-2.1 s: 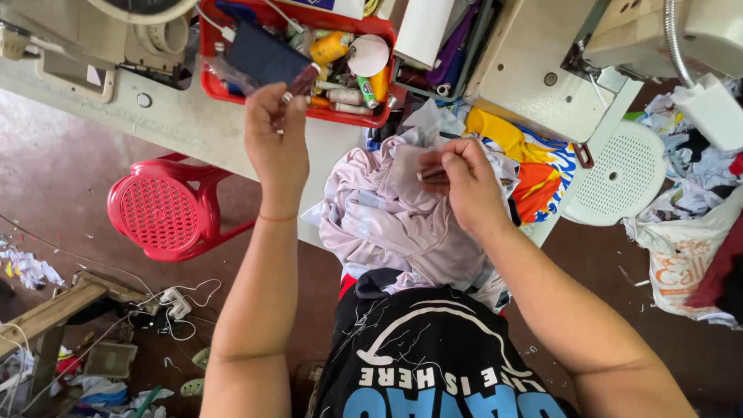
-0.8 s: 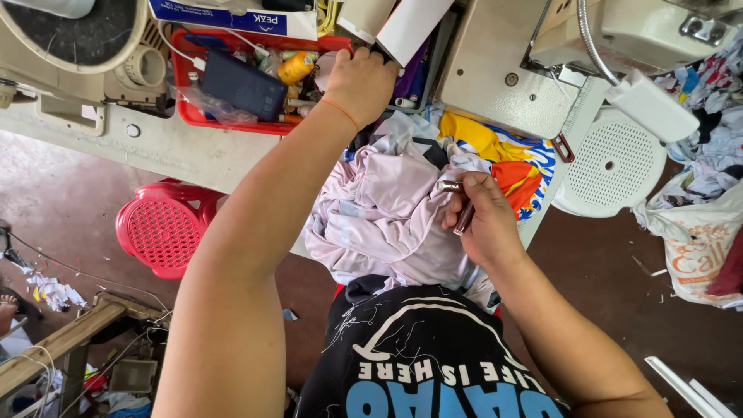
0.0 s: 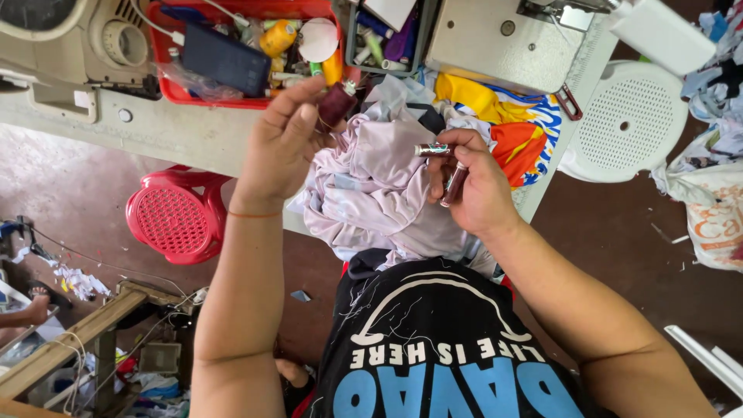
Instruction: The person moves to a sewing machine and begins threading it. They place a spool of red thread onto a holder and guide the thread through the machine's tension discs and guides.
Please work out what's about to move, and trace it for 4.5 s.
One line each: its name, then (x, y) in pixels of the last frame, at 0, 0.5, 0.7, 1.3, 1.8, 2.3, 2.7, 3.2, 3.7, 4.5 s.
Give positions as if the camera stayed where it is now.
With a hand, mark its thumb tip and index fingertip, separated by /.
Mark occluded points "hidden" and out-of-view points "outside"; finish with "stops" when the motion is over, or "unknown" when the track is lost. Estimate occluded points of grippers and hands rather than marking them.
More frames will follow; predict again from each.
thick maroon thread spool: (337, 104) (364, 139) (372, 147) (410, 124) (406, 159) (589, 278) outside outside outside outside
thin maroon thread spool: (434, 150) (392, 146) hidden hidden hidden (662, 263) outside outside outside outside
thin maroon thread spool: (454, 185) (423, 172) (427, 170) (438, 163) (445, 193) (649, 301) outside outside outside outside
left hand: (312, 108)/(322, 84) (342, 149)/(349, 118) (360, 148)/(361, 123) (288, 148)/(276, 132) (410, 178)/(392, 144) (582, 284)/(579, 264) outside/(710, 401) outside outside outside
right hand: (457, 151)/(442, 140) (413, 137)/(397, 134) (381, 134)/(382, 135) (431, 105)/(408, 128) (449, 136)/(421, 156) (691, 284)/(675, 258) outside outside outside outside

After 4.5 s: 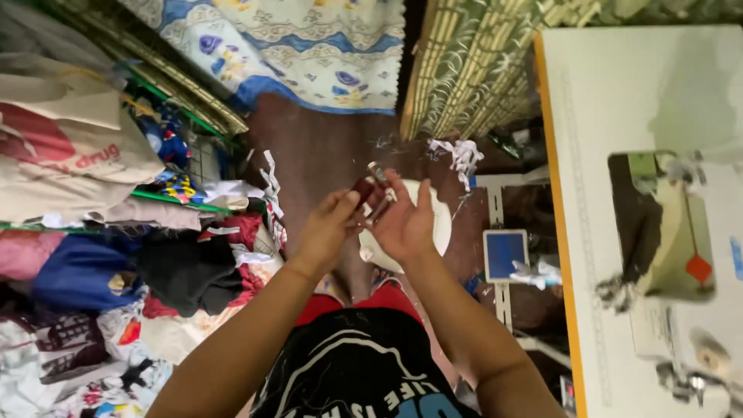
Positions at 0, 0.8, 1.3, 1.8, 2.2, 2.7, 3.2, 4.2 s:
thick maroon thread spool: (362, 189) (334, 160) (330, 161) (361, 194) (374, 224) (342, 283) outside outside
thin maroon thread spool: (380, 178) (359, 145) (356, 147) (387, 179) (400, 210) (376, 302) outside outside
thin maroon thread spool: (381, 208) (361, 180) (358, 180) (389, 216) (403, 240) (379, 310) outside outside
left hand: (355, 195)/(356, 196) (325, 158)/(332, 165) (318, 157)/(330, 168) (346, 188)/(369, 201) (359, 223)/(378, 230) (320, 291)/(348, 285) outside outside
right hand: (430, 181)/(389, 176) (412, 148)/(368, 141) (407, 147)/(364, 142) (431, 176)/(395, 175) (440, 202)/(404, 205) (420, 268)/(382, 274) outside outside

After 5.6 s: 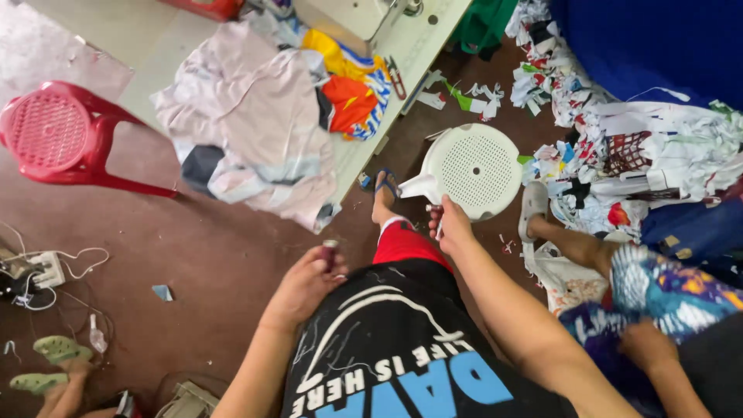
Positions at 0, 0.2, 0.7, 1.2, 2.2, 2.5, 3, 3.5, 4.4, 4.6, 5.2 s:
thick maroon thread spool: (327, 255) (287, 197) hidden hidden hidden hidden hidden hidden hidden hidden hidden
thread snips: (396, 79) (396, 79) (396, 79) (426, 58) (494, 12) outside outside outside outside outside outside
left hand: (326, 267)/(329, 250) (286, 205)/(286, 187) (357, 135)/(352, 131) (376, 88)/(370, 88) (352, 81)/(342, 69) (353, 89)/(331, 78) (385, 140)/(372, 143) (419, 162)/(409, 167) (382, 97)/(351, 117) (384, 94)/(348, 112) (279, 90)/(276, 91)
right hand: (443, 198)/(438, 207) (449, 148)/(444, 153) (359, 122)/(359, 125) (357, 47)/(356, 65) (499, 25)/(491, 17) outside outside outside outside outside outside

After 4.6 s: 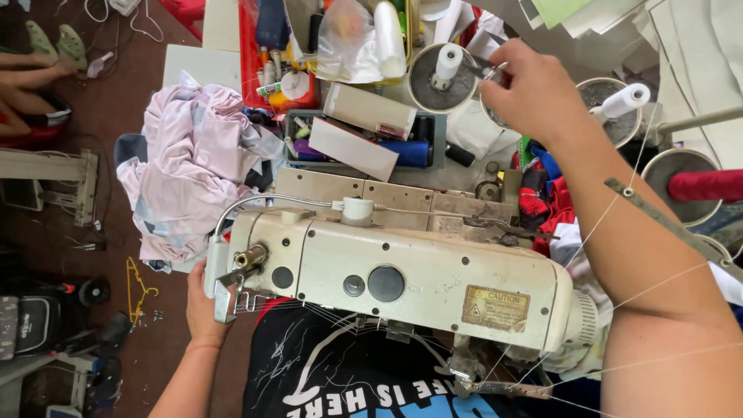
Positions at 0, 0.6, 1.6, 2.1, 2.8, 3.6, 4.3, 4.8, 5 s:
thread snips: (485, 70) (596, 51) (545, 65) (537, 64) (475, 121) hidden hidden hidden hidden
white thread spool: (447, 63) (447, 63) (436, 76) (414, 155) (368, 136) hidden hidden hidden hidden
white thread spool: (530, 76) (530, 76) (536, 77) (475, 83) (415, 76) hidden hidden hidden hidden
white thread spool: (623, 101) hidden hidden (499, 103) (417, 130) hidden hidden hidden hidden
left hand: (231, 287)/(205, 261) (97, 237)/(102, 232) (451, 28)/(451, 24) (462, 119)/(461, 128) (400, 106)/(418, 118) (241, 53)/(230, 61) (267, 235)/(257, 213) (241, 238)/(239, 220) (212, 239)/(214, 220)
right hand: (488, 84)/(494, 65) (578, 61)/(595, 45) (522, 73)/(547, 53) (501, 57)/(503, 47) (445, 137)/(427, 111) (585, 178)/(576, 160) unknown

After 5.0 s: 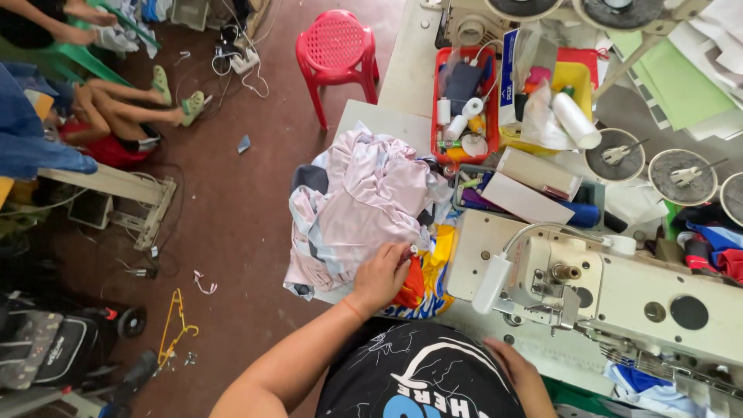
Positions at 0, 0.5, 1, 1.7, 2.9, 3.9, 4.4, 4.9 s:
thin maroon thread spool: hidden (408, 290) (401, 289) (407, 278) (418, 283) (398, 264) (519, 376) outside
thin maroon thread spool: hidden hidden hidden hidden (465, 348) (408, 296) outside outside
thread snips: hidden (443, 276) (432, 274) (436, 264) hidden (427, 266) (560, 391) hidden
left hand: (408, 264)/(409, 246) (413, 304)/(414, 283) (392, 300)/(395, 282) (397, 291)/(399, 284) (389, 289)/(391, 284) (393, 270)/(394, 275) (326, 328)/(324, 317) (344, 227)/(342, 223)
right hand: (493, 364)/(481, 342) (423, 276)/(419, 274) (411, 276)/(406, 277) (414, 264)/(407, 265) (430, 267)/(418, 271) (407, 267)/(404, 242) (537, 398)/(524, 374) outside

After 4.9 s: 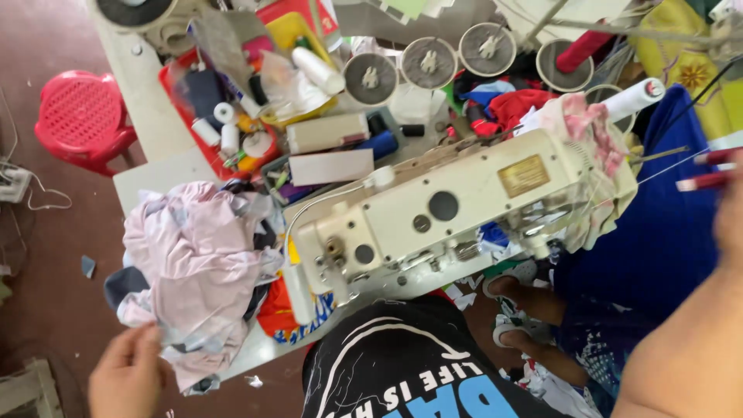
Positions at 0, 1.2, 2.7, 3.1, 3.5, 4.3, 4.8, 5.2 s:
thin maroon thread spool: (717, 157) (532, 40) (504, 32) stops
thin maroon thread spool: (704, 181) (530, 61) (443, 46) stops
thread snips: hidden hidden (542, 9) (462, 57) hidden hidden hidden hidden
flat white cardboard box: (331, 167) (331, 167) (331, 167) (331, 167) (331, 167) (331, 167) (348, 178) (347, 164)
left hand: (156, 331)/(157, 325) (390, 65)/(377, 28) (429, 16)/(424, 18) (464, 68)/(461, 60) (206, 242)/(201, 253) (256, 197)/(253, 196) (350, 157)/(339, 161) (350, 146)/(348, 145)
right hand: (742, 156)/(721, 158) (538, 39)/(534, 27) (524, 8)/outside (502, 25)/(446, 69) unknown

